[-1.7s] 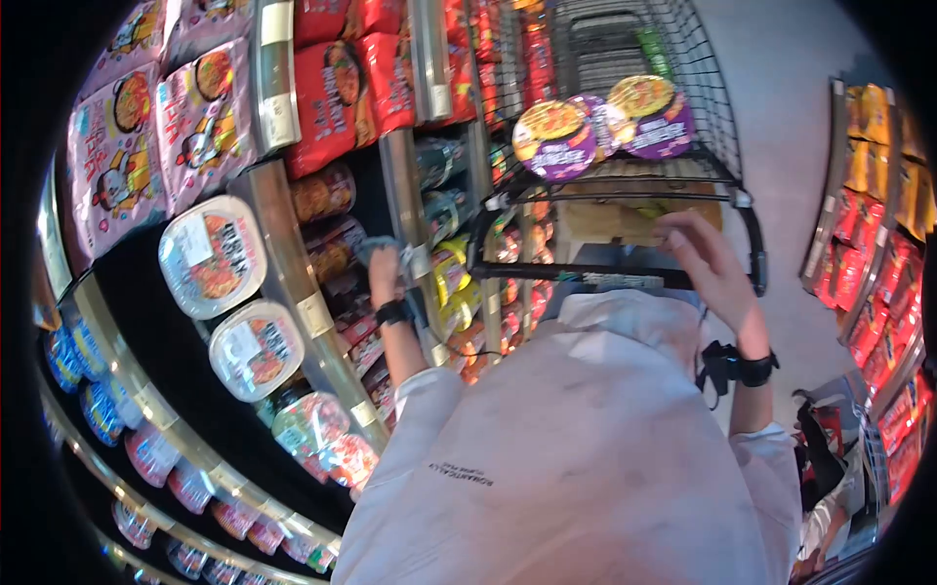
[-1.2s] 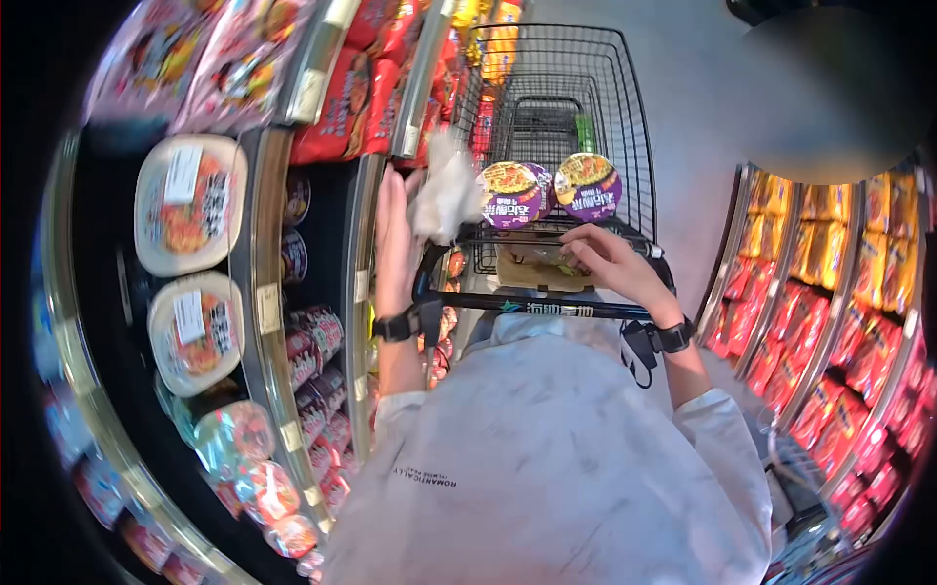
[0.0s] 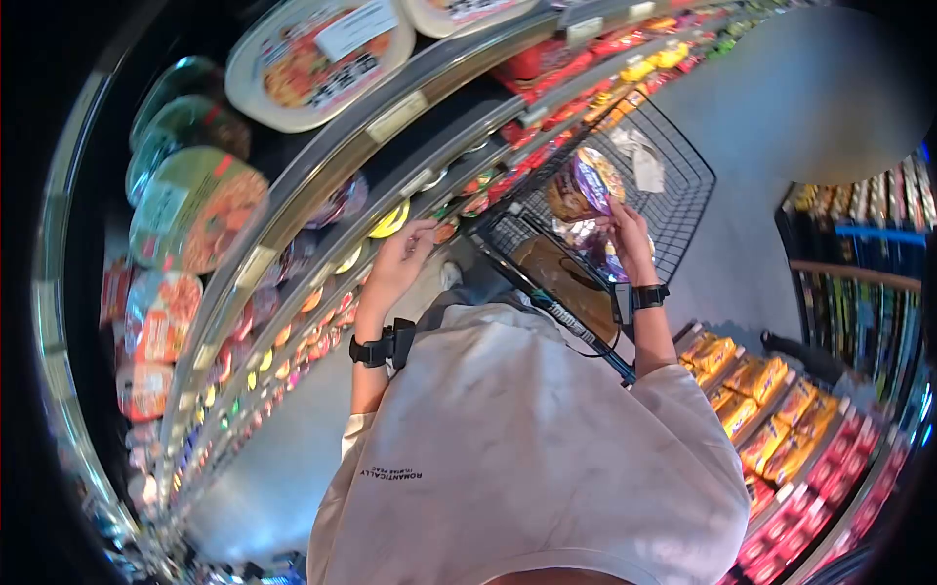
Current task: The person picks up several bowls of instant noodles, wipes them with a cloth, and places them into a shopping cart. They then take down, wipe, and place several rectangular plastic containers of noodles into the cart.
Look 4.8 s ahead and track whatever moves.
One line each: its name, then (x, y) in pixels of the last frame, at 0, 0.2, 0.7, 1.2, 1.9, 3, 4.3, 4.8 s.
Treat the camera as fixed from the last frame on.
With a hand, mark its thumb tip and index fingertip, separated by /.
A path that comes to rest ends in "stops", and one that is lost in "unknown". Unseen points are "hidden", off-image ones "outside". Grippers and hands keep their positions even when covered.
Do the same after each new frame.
purple instant noodle bowl: (586, 186) (580, 192) (491, 175) (402, 133) (405, 142) stops
purple instant noodle bowl: (618, 257) (618, 257) (618, 257) (618, 257) (628, 251) (592, 225) (560, 204) (482, 105)
left hand: (435, 238)/(437, 226) (483, 212)/(483, 195) (453, 166)/(468, 172) (381, 147)/(374, 136) (407, 184)/(385, 169) (581, 255)/(582, 197) (567, 204)/(549, 176) (503, 112)/(482, 82)
right hand: (612, 200)/(605, 204) (622, 201)/(612, 212) (601, 227)/(575, 218) (630, 243)/(614, 239) (635, 265)/(642, 261) (637, 234)/(629, 240) (594, 253)/(596, 228) (623, 268)/(604, 256)

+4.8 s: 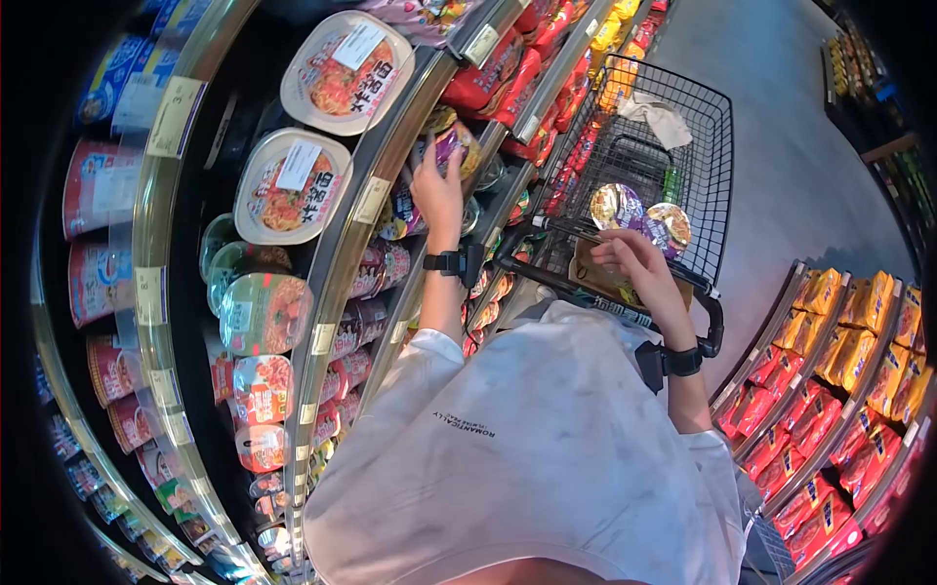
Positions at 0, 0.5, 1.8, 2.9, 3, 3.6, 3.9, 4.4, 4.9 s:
purple instant noodle bowl: (665, 230) (665, 230) (673, 204) (590, 207) (590, 207) (536, 203) (431, 193) (421, 202) (425, 198)
left hand: (460, 151)/(433, 136) (451, 147)/(434, 141) (513, 182)/(512, 168) (561, 182)/(564, 171) (567, 192)/(559, 168) (506, 203)/(506, 176) (404, 209)/(401, 195) (384, 227)/(389, 217) (396, 256)/(385, 235)
right hand: (618, 241)/(602, 236) (684, 228)/(672, 225) (697, 211)/(695, 205) (609, 219)/(619, 186) (597, 228)/(611, 186) (559, 251)/(574, 178) (573, 246)/(572, 214) (477, 247)/(465, 194) (456, 243)/(449, 184)

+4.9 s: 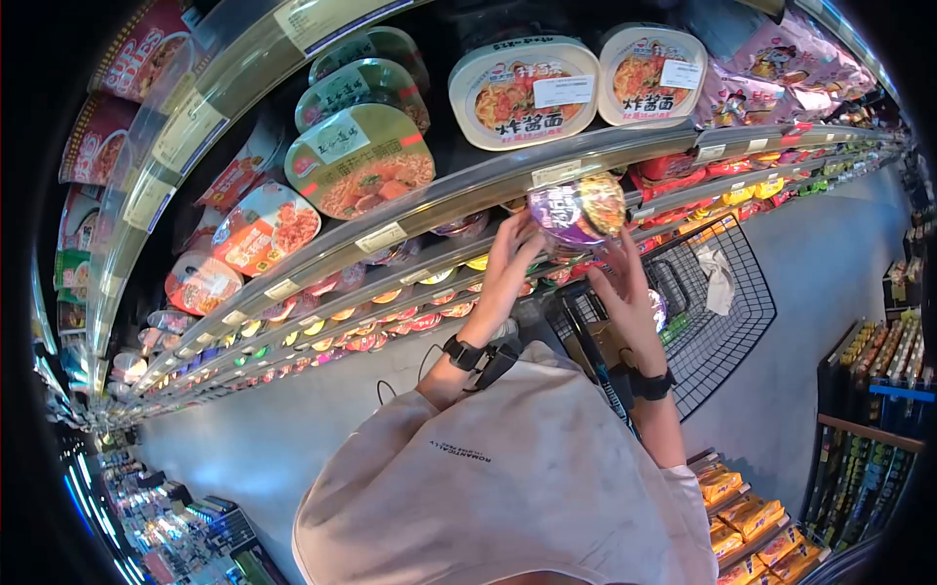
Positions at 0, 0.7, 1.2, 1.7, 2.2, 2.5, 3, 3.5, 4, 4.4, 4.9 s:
purple instant noodle bowl: (577, 209) (537, 200) stops
purple instant noodle bowl: (654, 310) (654, 310) (654, 310) (654, 310) (647, 309) (668, 319) (712, 332) (691, 340) (701, 302) (664, 243) (621, 190)
left hand: (541, 239)/(531, 208) (520, 241)/(504, 204) (529, 222)/(508, 183) (540, 267)/(540, 248) (529, 235)/(512, 214) (541, 229)/(518, 201) (592, 259)/(589, 246) (681, 318)/(672, 307) (679, 327)/(679, 275) (661, 291)/(646, 238) (638, 229)/(589, 179)
right hand: (593, 274)/(623, 226) (548, 229)/(579, 181) (562, 236)/(584, 192) (669, 332)/(681, 330) (651, 324)/(653, 318) (675, 334)/(682, 326) (718, 357)/(713, 347) (721, 344)/(702, 352) (667, 338)/(719, 306) (656, 331)/(685, 297) (656, 337)/(653, 319)

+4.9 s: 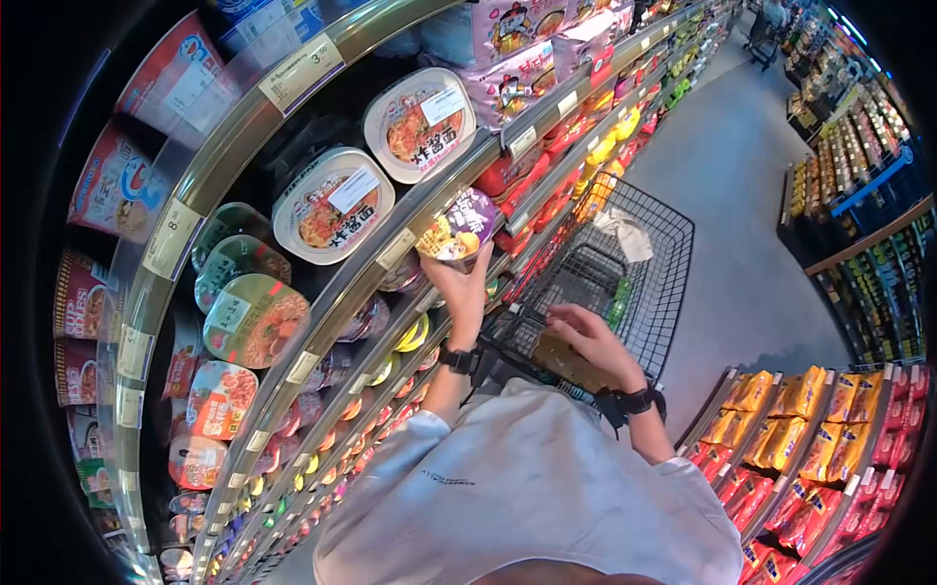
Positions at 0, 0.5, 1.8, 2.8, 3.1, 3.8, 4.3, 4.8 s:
white cloth: (625, 234) (625, 234) (625, 234) (625, 234) (625, 234) (618, 234) (633, 297) (612, 387)
black wire shopping cart: (603, 290) (603, 290) (603, 290) (623, 295) (618, 310) (612, 298) (602, 310) (595, 328)
purple instant noodle bowl: (457, 227) (452, 206) (451, 215) stops
left hand: (489, 248)/(427, 234) (478, 214)/(429, 216) (553, 335)/(547, 305) (565, 363)/(550, 354) (577, 383)/(558, 352) (576, 388)/(571, 360) (544, 372)/(542, 347) (550, 404)/(548, 386)
right hand: (556, 324)/(549, 311) (574, 336)/(565, 328) (615, 347)/(606, 341) (712, 346)/(701, 345) (700, 316)/(689, 316) (620, 262)/(617, 262) (652, 301)/(646, 280) (617, 428)/(638, 409)

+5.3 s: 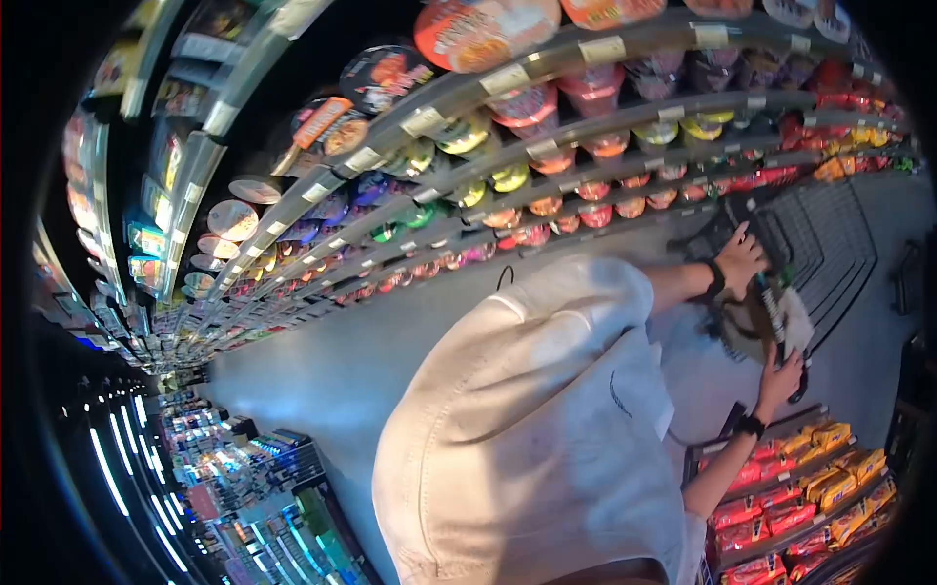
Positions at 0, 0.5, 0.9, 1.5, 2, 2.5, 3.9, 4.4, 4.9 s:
white cloth: (792, 319) (666, 368) (540, 391) (411, 411) (367, 402) hidden (292, 390) (293, 389) (292, 397)
black wire shopping cart: (791, 263) (665, 294) (536, 330) (410, 370) (346, 346) (319, 372) (291, 381) (290, 387) (288, 395)
left hand: (741, 293)/(761, 265) (588, 329)/(616, 311) (477, 346)/(494, 331) (376, 373)/(382, 358) (320, 376)/(319, 366) (309, 384)/(309, 373) (252, 332)/(255, 330) (253, 341)/(256, 339) (256, 346)/(258, 344)
right hand: (776, 344)/(797, 346) (633, 382)/(661, 394) (506, 398)/(528, 412) (388, 412)/(402, 424) (348, 410)/(361, 417) (324, 409)/(333, 410) (283, 395)/(287, 399) (284, 397)/(291, 400) (284, 405)/(290, 405)

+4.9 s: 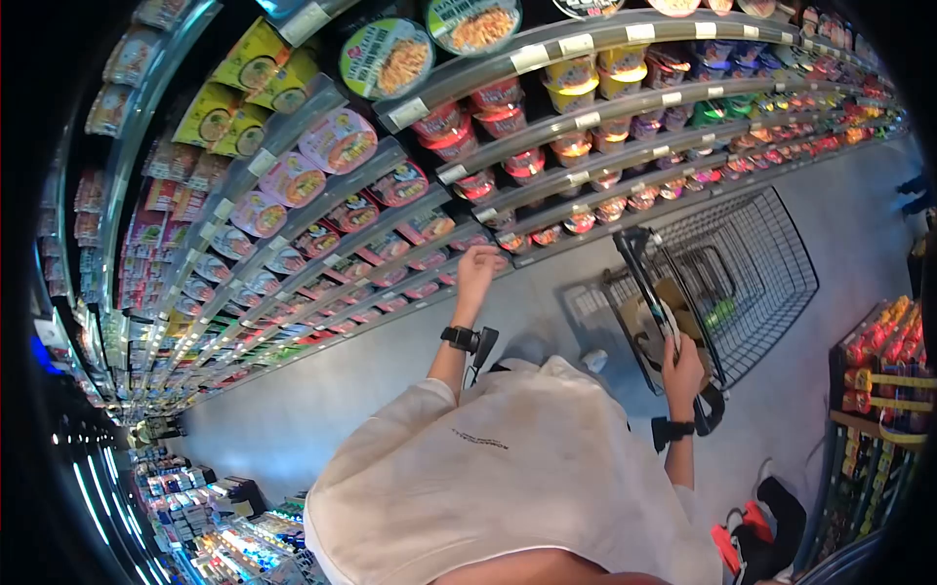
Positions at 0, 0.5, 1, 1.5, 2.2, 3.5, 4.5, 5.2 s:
white cloth: (666, 325) (665, 330) hidden hidden hidden hidden hidden (715, 210)
black wire shopping cart: (710, 292) (709, 284) (702, 274) (728, 278) (712, 281) (712, 279) (713, 277) (673, 256)
blue rectangular noodle container with black label: hidden outside outside outside outside outside outside (591, 150)
left hand: (490, 255)/(493, 250) (490, 205)/(490, 200) (441, 197)/(445, 192) (470, 172)/(475, 163) outside/(231, 1) outside outside (531, 130)/(540, 127)
right hand: (671, 339)/(679, 337) (670, 341)/(678, 339) (635, 303)/(656, 305) (633, 290)/(653, 303) (637, 288)/(653, 300) (635, 288)/(653, 300) (635, 286)/(653, 298) (708, 242)/(710, 230)

